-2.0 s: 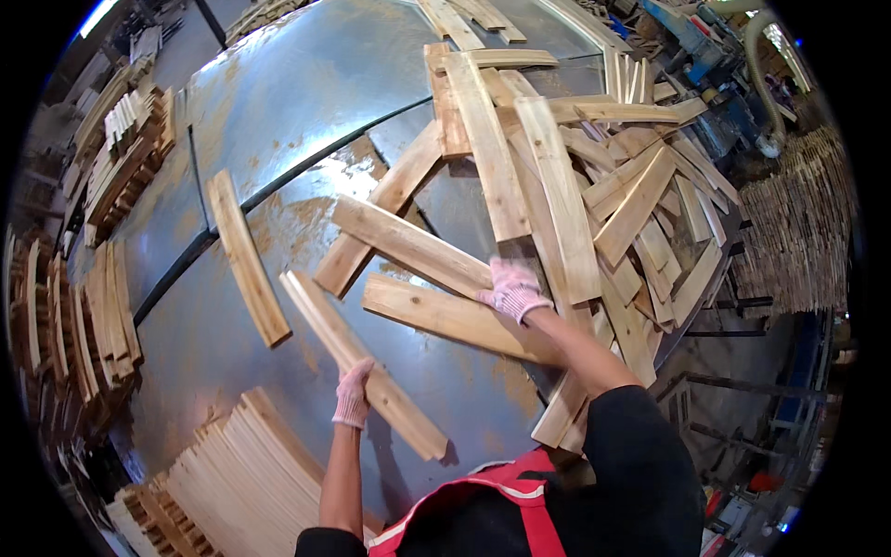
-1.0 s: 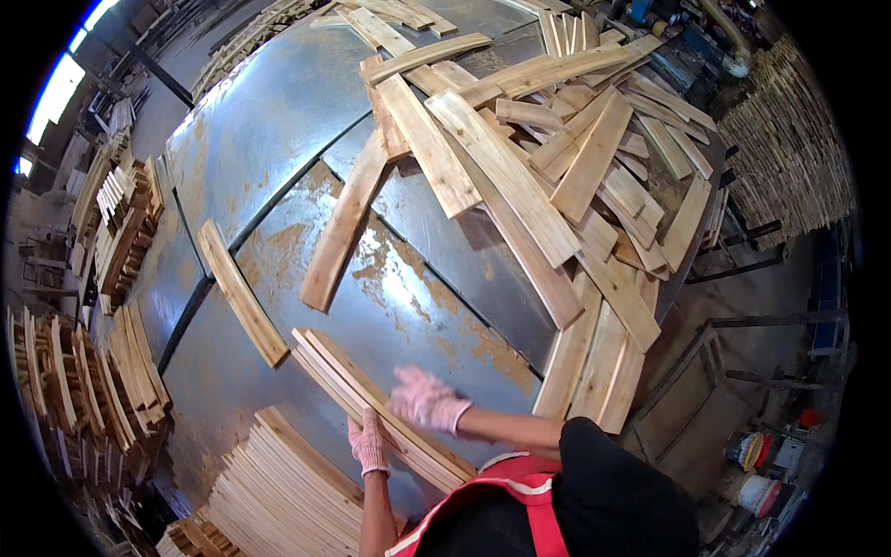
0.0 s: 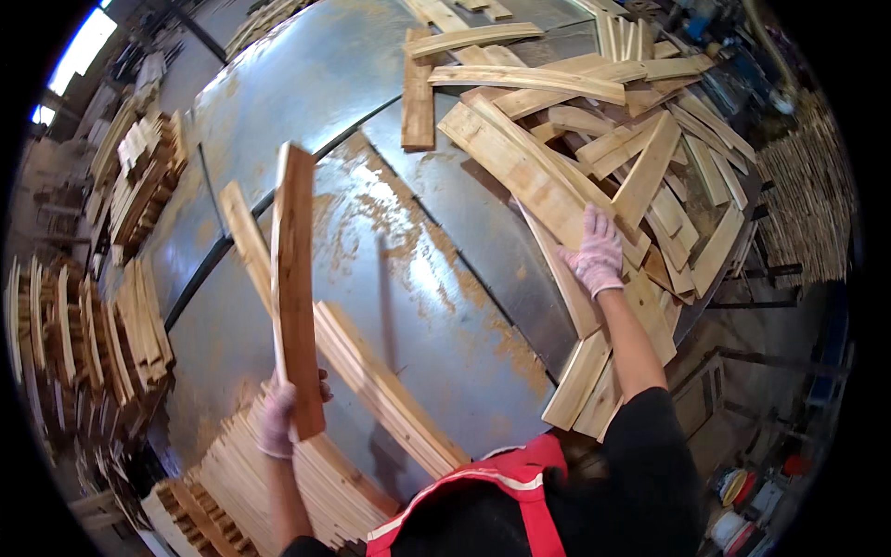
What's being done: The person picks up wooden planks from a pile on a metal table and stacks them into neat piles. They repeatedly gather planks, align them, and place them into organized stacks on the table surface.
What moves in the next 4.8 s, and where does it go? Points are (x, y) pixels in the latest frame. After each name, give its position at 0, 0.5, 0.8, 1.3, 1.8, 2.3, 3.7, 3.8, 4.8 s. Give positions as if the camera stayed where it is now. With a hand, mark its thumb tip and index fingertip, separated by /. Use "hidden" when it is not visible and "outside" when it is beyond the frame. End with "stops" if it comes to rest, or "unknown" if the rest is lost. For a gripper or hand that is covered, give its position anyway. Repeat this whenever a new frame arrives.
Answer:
bundle of wooden planks: (390, 393) (400, 386) (407, 388) (414, 399) (414, 399) (409, 393) (408, 383) (408, 383) (396, 389)
reddish wooden plank: (295, 285) (371, 399) (376, 402) hidden hidden hidden hidden hidden hidden
pale wooden plank: (522, 174) (414, 379) hidden hidden hidden hidden hidden hidden hidden
pale wooden plank: (554, 170) (554, 185) (554, 185) (557, 184) (427, 315) hidden hidden hidden hidden
pinkish wooden plank: (557, 265) (557, 265) (547, 235) (461, 292) (410, 338) hidden hidden hidden hidden
yellowish wooden plank: (642, 302) (642, 302) (642, 302) (642, 302) (633, 272) (443, 386) hidden hidden hidden
knotty wooden plank: hidden hidden hidden (630, 243) (630, 243) (630, 243) (527, 268) (503, 277) (422, 372)
wide wooden plank: hidden hidden hidden hidden (557, 170) (557, 170) (553, 222) (573, 158) (462, 283)
wooden plank: (578, 379) (578, 379) (578, 379) (578, 379) (578, 379) (578, 379) (578, 379) (578, 379) (589, 337)
left hand: (300, 383)/(307, 357) (419, 444)/(400, 420) (394, 412)/(360, 390) (462, 320)/(468, 310) (399, 330)/(414, 326) (372, 413)/(363, 404) (501, 270)/(512, 241) (476, 285)/(489, 250) (370, 406)/(339, 395)
right hand: (561, 246)/(593, 200) (454, 427)/(462, 391) (552, 300)/(584, 264) (560, 213)/(581, 180) (598, 306)/(623, 273) (450, 394)/(457, 382) (591, 241)/(591, 198) (598, 234)/(609, 182) (555, 330)/(601, 307)

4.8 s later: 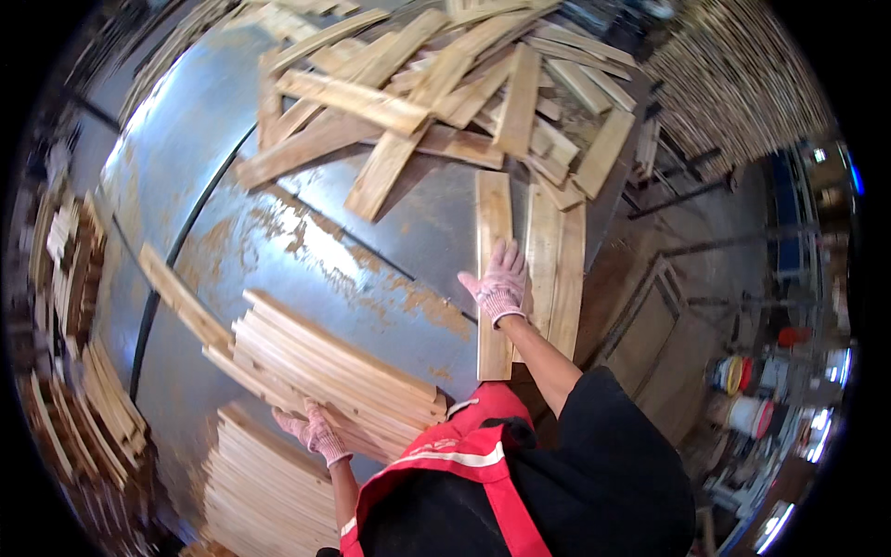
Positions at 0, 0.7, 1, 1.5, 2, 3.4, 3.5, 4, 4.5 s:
bundle of wooden planks: (331, 379) (325, 379) (325, 379) (325, 379) (333, 366) (291, 443) (335, 463) (342, 434) (358, 392)
wooden plank: (493, 272) (483, 283) (514, 288) (353, 344) (300, 403) hidden hidden hidden hidden
pair of wooden planks: (554, 272) (551, 277) (552, 263) (568, 331) (362, 323) hidden hidden hidden hidden
left hand: (311, 401)/(281, 399) (492, 305)/(470, 277) (532, 310)/(517, 294) (374, 357)/(396, 346) (337, 416)/(314, 411) (219, 494)/(216, 444) (254, 491)/(254, 448) (289, 450)/(279, 417) (331, 430)/(327, 423)
right hand: (459, 276)/(498, 241) (569, 316)/(566, 325) (555, 319)/(554, 317) (627, 375)/(606, 382) (409, 319)/(415, 350) (349, 322)/(329, 302) (375, 361)/(354, 342) (366, 382)/(350, 373) (413, 350)/(392, 328)

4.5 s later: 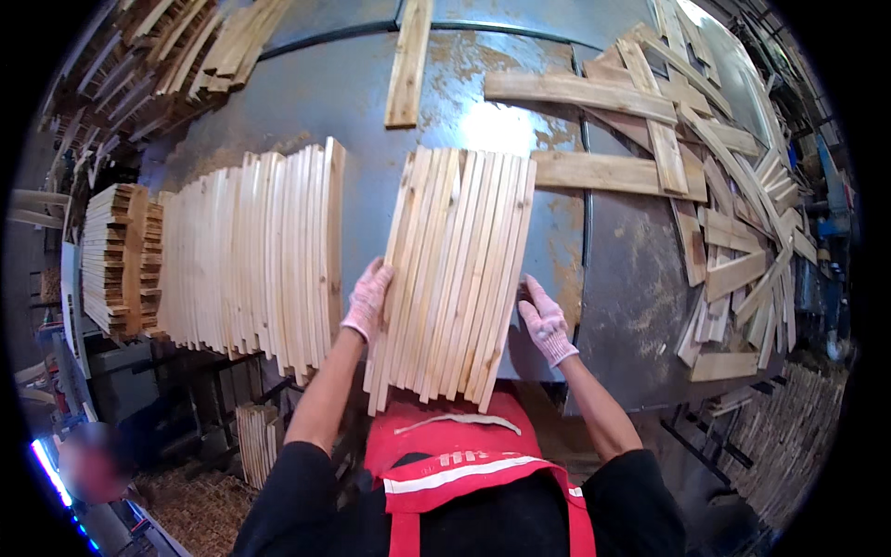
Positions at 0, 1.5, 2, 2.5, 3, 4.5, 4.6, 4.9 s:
bundle of wooden planks: (452, 272) (457, 273) (455, 277) (422, 274) (399, 267) stops
pale wooden plank: hidden (595, 293) (595, 270) stops
yellowish wooden plank: hidden hidden hidden hidden hidden (541, 249) (543, 256) (523, 281)
left hand: (391, 265)/(387, 257) (395, 282)/(384, 264) (410, 288)/(385, 267) (383, 292)/(368, 275) (438, 382)/(441, 373) (339, 391)/(329, 395) (318, 397)/(312, 403) (289, 363)/(295, 358)
right hand: (526, 301)/(533, 270) (578, 223)/(605, 203) (517, 274)/(531, 260) (474, 266)/(480, 249) (460, 262)/(466, 239) (575, 282)/(579, 260) (585, 288)/(584, 271) (544, 287)/(551, 263)

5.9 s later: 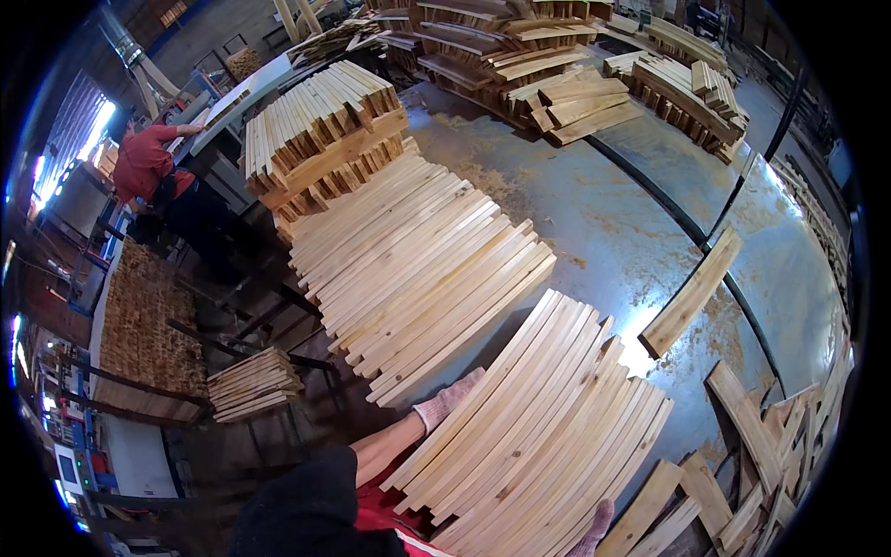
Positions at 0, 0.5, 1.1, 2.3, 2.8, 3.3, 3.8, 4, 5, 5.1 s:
bundle of wooden planks: (536, 432) (566, 370) (328, 93) (315, 116) (296, 112) (296, 112) (296, 112) (293, 111) (323, 78) (323, 78)
small bunch of planks: (466, 327) (466, 327) (466, 327) (466, 327) (492, 357) (456, 252) (319, 129) (324, 133) hidden hidden
left hand: (478, 400)/(484, 375) (457, 317)/(474, 299) (253, 58)/(279, 56) (289, 80)/(293, 71) (222, 143)/(227, 131) (228, 164)/(222, 166) (215, 168)/(215, 153) (241, 103)/(232, 91) unknown
right hand: (604, 492)/(599, 479) (660, 461)/(655, 441) (399, 119)/(403, 124) (425, 254)/(474, 273) (441, 368)/(481, 383) (407, 257)/(444, 265) (288, 132)/(321, 136) (286, 139)/(325, 142) (421, 306)/(454, 306) (511, 417)/(544, 434)

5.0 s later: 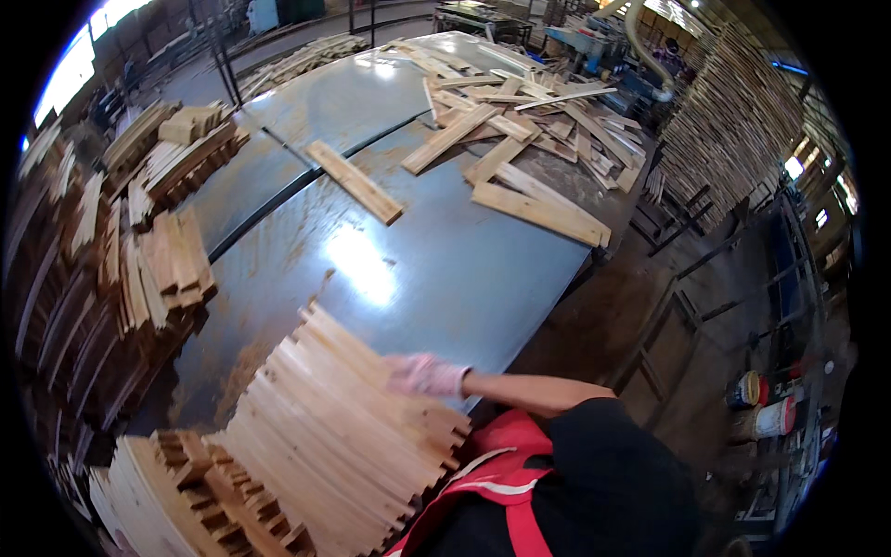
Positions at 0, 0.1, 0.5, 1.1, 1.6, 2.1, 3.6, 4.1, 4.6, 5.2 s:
pale wooden plank: (550, 199) (550, 199) (550, 199) (538, 199) (522, 231) (512, 223) (346, 166) stops
yellowish wooden plank: (536, 213) (536, 213) (529, 212) (510, 224) (509, 228) (495, 224) (344, 161) stops
knotty wooden plank: (354, 181) (354, 181) (354, 181) (354, 181) (354, 181) (354, 181) (338, 163) stops
reddish wooden plank: hidden hidden (452, 137) (452, 137) (452, 137) (452, 137) (466, 141) (479, 133) (476, 132) (494, 194)
wooden plank: hidden hidden hidden hidden hidden hidden hidden (481, 167) (477, 169) (456, 190)
knotty wooden plank: hidden hidden hidden hidden hidden hidden (469, 104) (484, 107) (491, 157) (468, 172)
right hand: (394, 390)/(385, 367) (464, 305)/(470, 281) (553, 249)/(559, 236) (567, 237)/(570, 214) (543, 264)/(541, 272) (523, 241)/(512, 237) (465, 151)/(460, 137) (496, 139)/(501, 131) (502, 139)/(498, 124) (522, 209)/(516, 219)

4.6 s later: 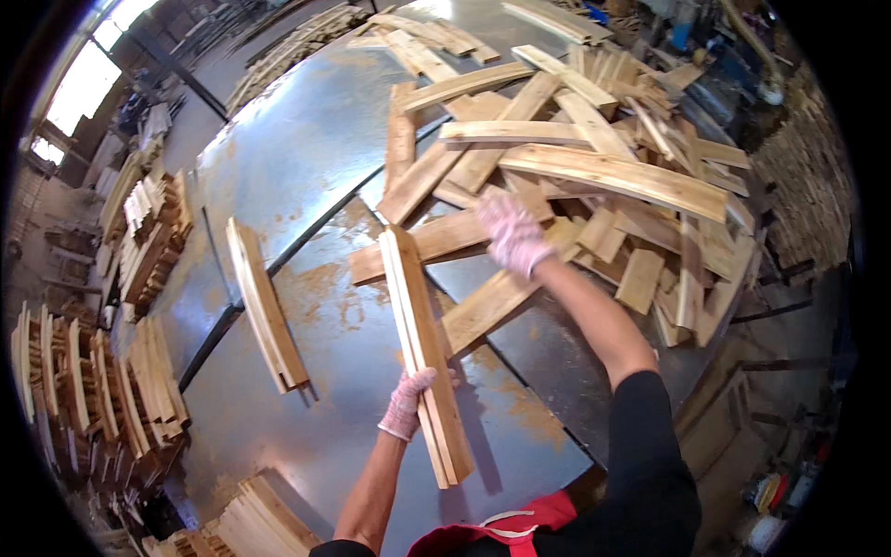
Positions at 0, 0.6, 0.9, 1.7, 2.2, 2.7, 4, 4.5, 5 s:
reddish wooden plank: (445, 237) (444, 395) (438, 397) (421, 402) (400, 374) (435, 350) (743, 307) (739, 240) hidden
wooden plank: (415, 359) (379, 395) (416, 406) (385, 407) (336, 376) (238, 340) hidden hidden hidden
knotty wooden plank: (432, 355) (385, 390) (417, 405) (381, 408) (334, 373) (250, 339) hidden hidden hidden
left hand: (437, 369)/(445, 358) (407, 415)/(393, 389) (448, 425)/(404, 412) (422, 435)/(377, 406) (361, 426)/(327, 380) (237, 348)/(245, 346) (549, 329)/(547, 329) (552, 304)/(546, 304) (561, 339)/(561, 343)
right hand: (496, 246)/(490, 212) (468, 449)/(476, 429) (456, 466)/(458, 448) (431, 427)/(424, 412) (412, 403)/(400, 391) (442, 361)/(442, 357) (747, 311)/(743, 315) (740, 244)/(740, 244) (764, 209)/(757, 194)

